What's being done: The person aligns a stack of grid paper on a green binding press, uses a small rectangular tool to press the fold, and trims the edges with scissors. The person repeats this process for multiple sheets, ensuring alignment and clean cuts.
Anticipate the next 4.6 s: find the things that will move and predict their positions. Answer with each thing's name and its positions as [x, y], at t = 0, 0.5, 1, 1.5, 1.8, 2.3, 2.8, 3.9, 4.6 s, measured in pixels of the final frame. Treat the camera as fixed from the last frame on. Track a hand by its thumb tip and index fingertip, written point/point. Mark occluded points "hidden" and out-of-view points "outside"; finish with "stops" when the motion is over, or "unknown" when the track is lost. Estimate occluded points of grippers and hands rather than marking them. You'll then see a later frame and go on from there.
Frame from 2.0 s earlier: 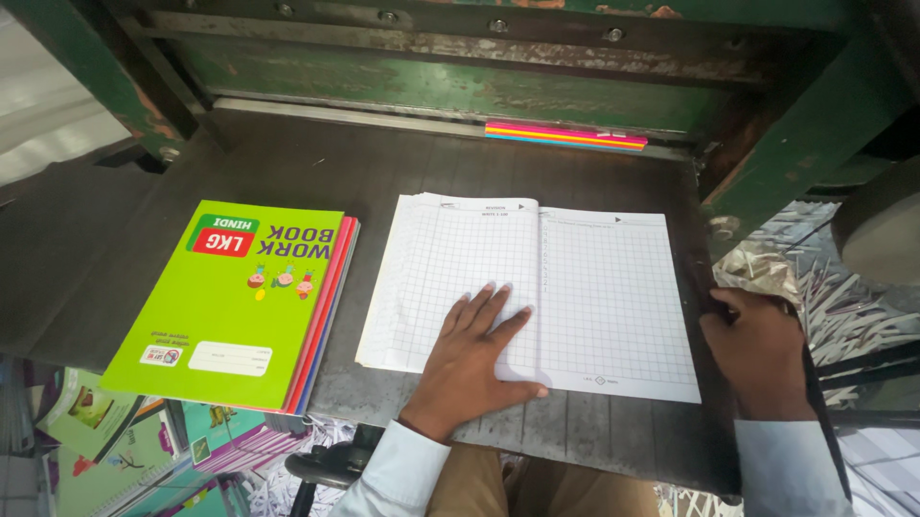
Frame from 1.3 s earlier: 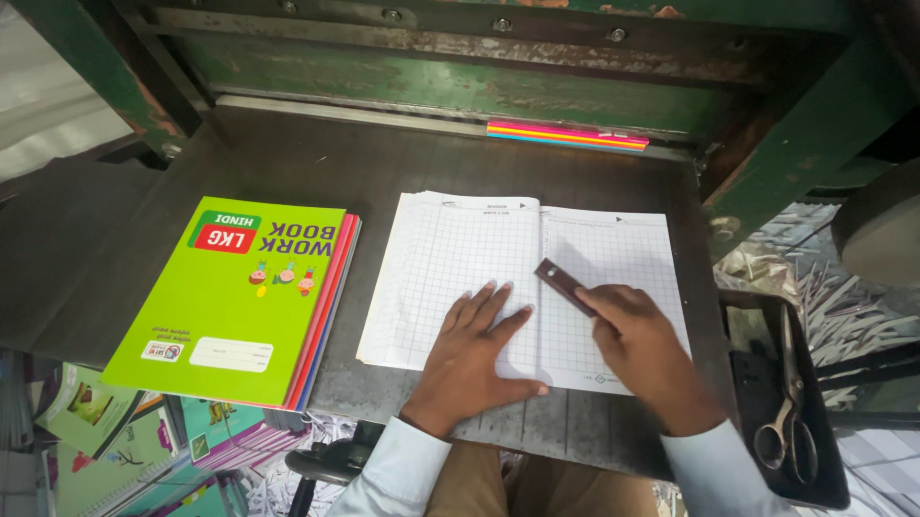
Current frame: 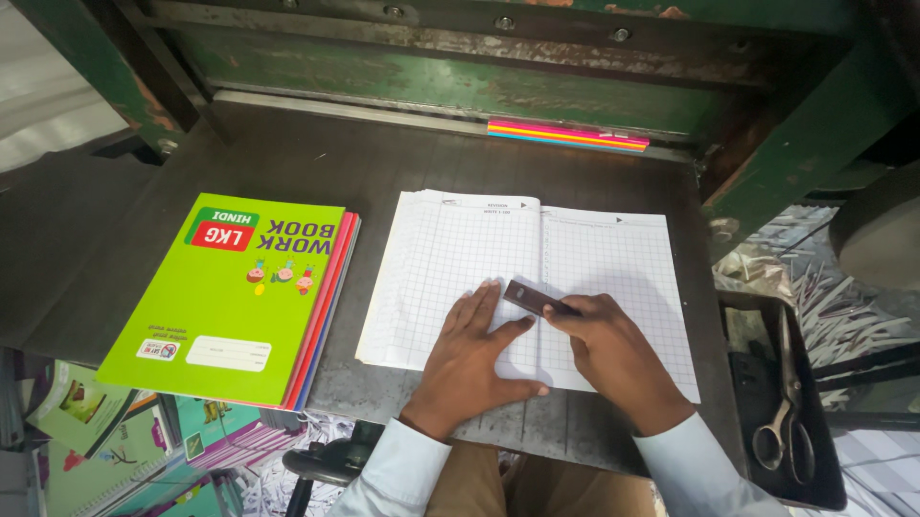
flat brown rectangular tool: [543, 303] [543, 294] [542, 280] [543, 261] [544, 252] [544, 234] [544, 220] [541, 213] [536, 244]
left hand: [542, 396]/[527, 320] [544, 394]/[529, 319] [543, 396]/[530, 318] [543, 395]/[531, 320] [543, 395]/[531, 319] [545, 396]/[532, 319] [545, 397]/[532, 321] [543, 395]/[504, 292] [547, 396]/[496, 282]
right hand: [572, 332]/[547, 312] [572, 318]/[548, 301] [573, 299]/[547, 285] [572, 281]/[548, 267] [572, 270]/[548, 259] [572, 259]/[550, 241] [572, 241]/[550, 225] [563, 232]/[547, 218] [563, 259]/[548, 244]

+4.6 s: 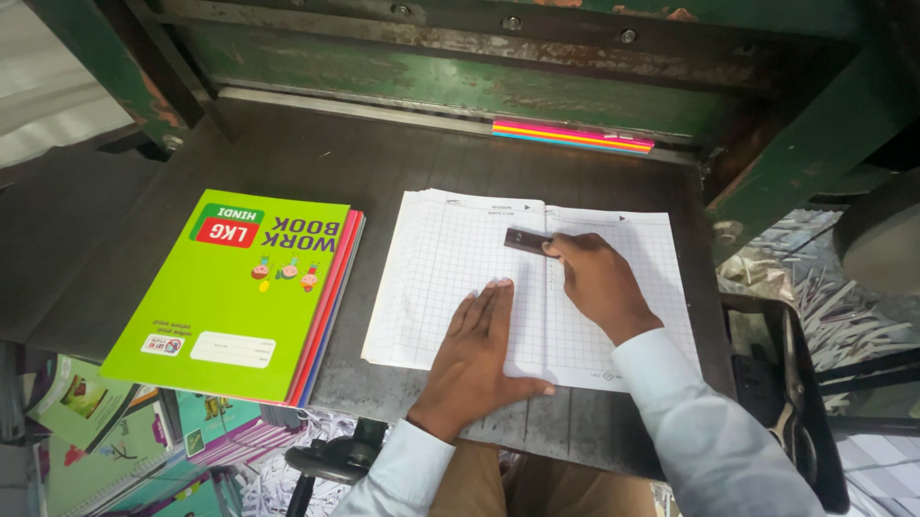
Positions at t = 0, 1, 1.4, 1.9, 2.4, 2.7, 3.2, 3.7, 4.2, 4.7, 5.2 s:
flat brown rectangular tool: [539, 244] [538, 269] [539, 270] [539, 287] [538, 310] [537, 325] [538, 342] [537, 358] [536, 377] [535, 382] [550, 365]
left hand: [549, 396]/[499, 282] [548, 392]/[496, 292] [496, 380]/[485, 305] [496, 380]/[482, 305] [495, 380]/[483, 305] [496, 377]/[482, 304] [496, 377]/[482, 304] [493, 378]/[482, 304] [491, 379]/[484, 306] [490, 382]/[503, 330] [488, 382]/[503, 334]
right hand: [566, 259]/[551, 244] [570, 286]/[547, 264] [571, 288]/[550, 265] [574, 301]/[552, 282] [574, 326]/[552, 305] [573, 337]/[551, 318] [579, 355]/[550, 334] [579, 371]/[549, 349] [589, 392]/[550, 366] [590, 400]/[551, 372] [590, 389]/[565, 362]

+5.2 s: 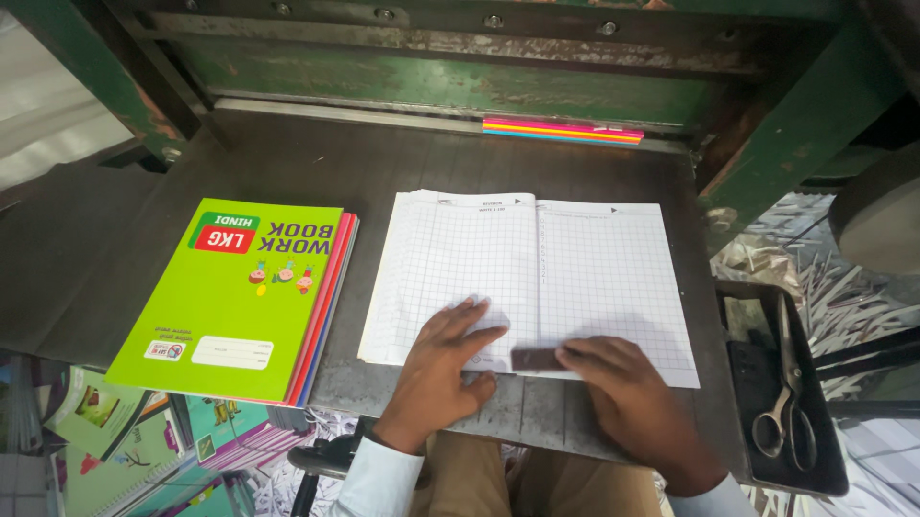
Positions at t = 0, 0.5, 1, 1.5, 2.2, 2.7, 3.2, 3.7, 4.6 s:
flat brown rectangular tool: [548, 359] [655, 302] [706, 306] [699, 293] [705, 307] stops
left hand: [487, 378]/[500, 330] [504, 380]/[498, 328] [511, 382]/[499, 332] [579, 396]/[565, 341] [602, 372]/[597, 362] [614, 360]/[612, 364] [620, 356]/[609, 364] [624, 355]/[611, 356] [621, 342]/[611, 344]
right hand: [589, 381]/[563, 355] [657, 333]/[659, 313] [701, 332]/[702, 321] [683, 328]/[689, 315] [723, 323]/[712, 316] [734, 324]/[717, 316] [729, 327]/[715, 319] [682, 336]/[695, 323] [678, 355]/[684, 346]

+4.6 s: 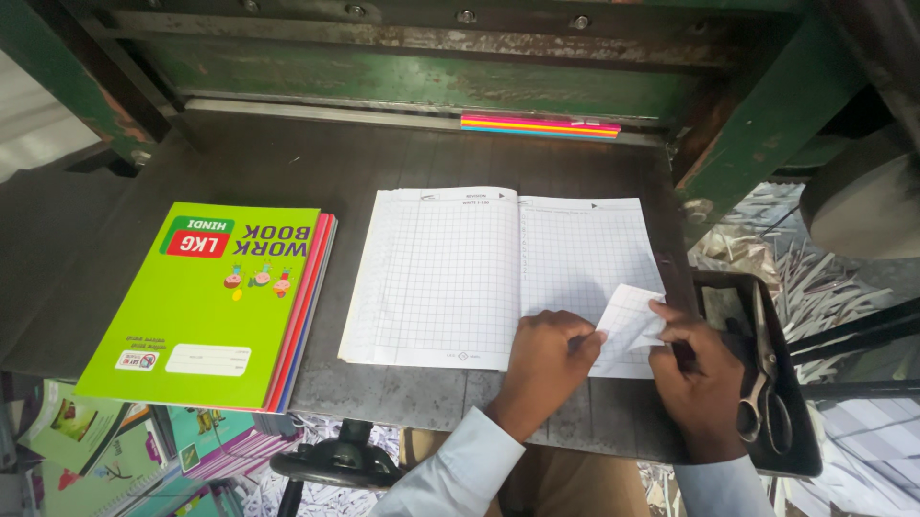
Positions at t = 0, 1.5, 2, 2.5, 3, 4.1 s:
large metal scissors: [765, 371] [765, 371] [765, 371] [765, 371] [784, 376] [776, 378]
left hand: [603, 335]/[594, 337] [618, 350]/[609, 352] [602, 339]/[597, 329] [600, 342]/[590, 334] stops
right hand: [659, 345]/[665, 336] [657, 348]/[663, 336] [713, 365]/[718, 362] [787, 412]/[792, 403] [737, 405]/[762, 425] [743, 401]/[747, 402]

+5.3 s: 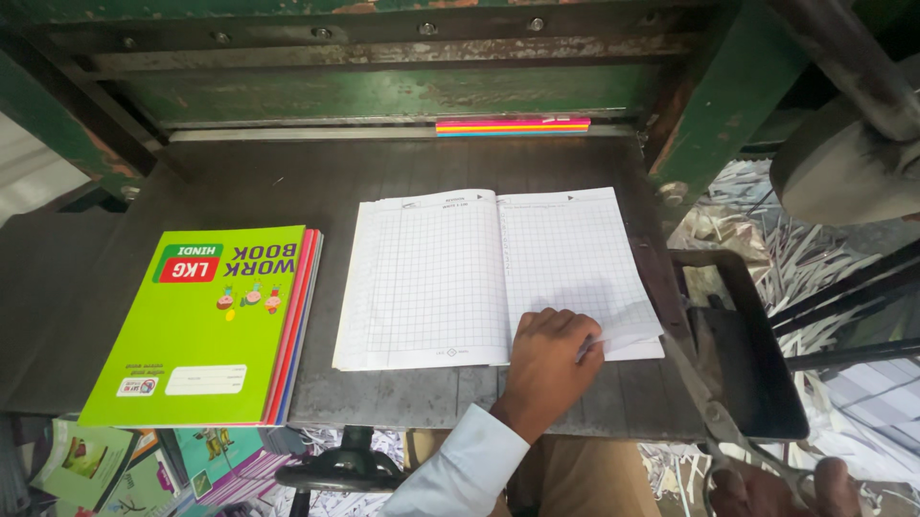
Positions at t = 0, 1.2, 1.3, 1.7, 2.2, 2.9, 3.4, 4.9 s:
large metal scissors: [722, 424] [727, 437] [728, 437] [730, 433] [725, 435] [712, 427] [706, 417] [687, 395]
left hand: [597, 346]/[593, 339] [594, 354]/[593, 352] [595, 355]/[595, 349] [600, 362]/[598, 356] [600, 363]/[596, 358] [599, 364]/[594, 362] [599, 365]/[593, 363] [597, 373]/[588, 372]
right hand: [808, 435]/[715, 472] [792, 443]/[710, 478] [791, 443]/[711, 477] [790, 443]/[711, 474] [781, 440]/[708, 470] [763, 438]/[697, 468] [749, 437]/[689, 466] [735, 426]/[680, 454]

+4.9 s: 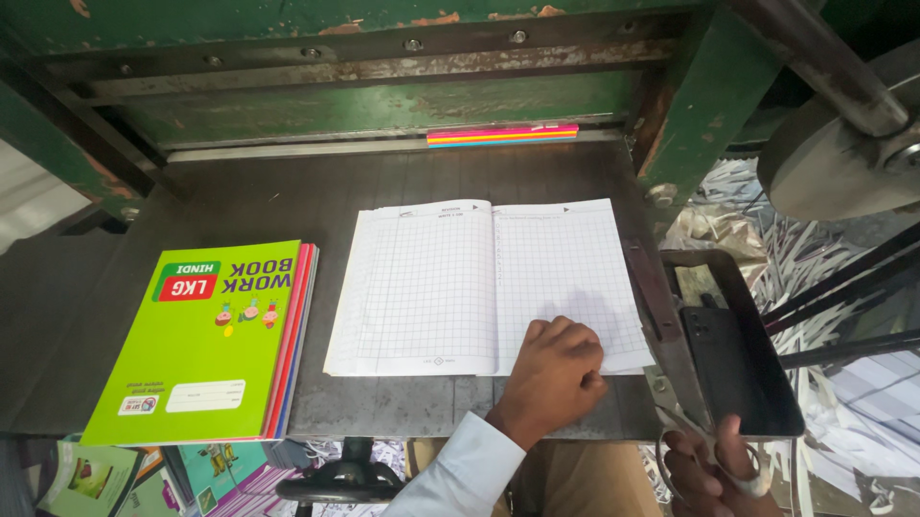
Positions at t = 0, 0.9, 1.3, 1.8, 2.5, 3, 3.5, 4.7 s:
open grid-paper notebook: [490, 287] [490, 285] [477, 281] [472, 279] stops
large metal scissors: [667, 395] [661, 384] [646, 357] [639, 342] [639, 341] [639, 341] [638, 332] [635, 322]
left hand: [595, 377]/[586, 376] [594, 376]/[586, 373] [588, 354]/[580, 343] [586, 337]/[584, 311] [584, 332]/[585, 323] stops
right hand: [735, 425]/[682, 455] [721, 412]/[679, 445] [702, 370]/[662, 407] [692, 357]/[655, 393] [693, 352]/[652, 389] [687, 344]/[649, 385] [684, 333]/[650, 375] [675, 326]/[648, 368]

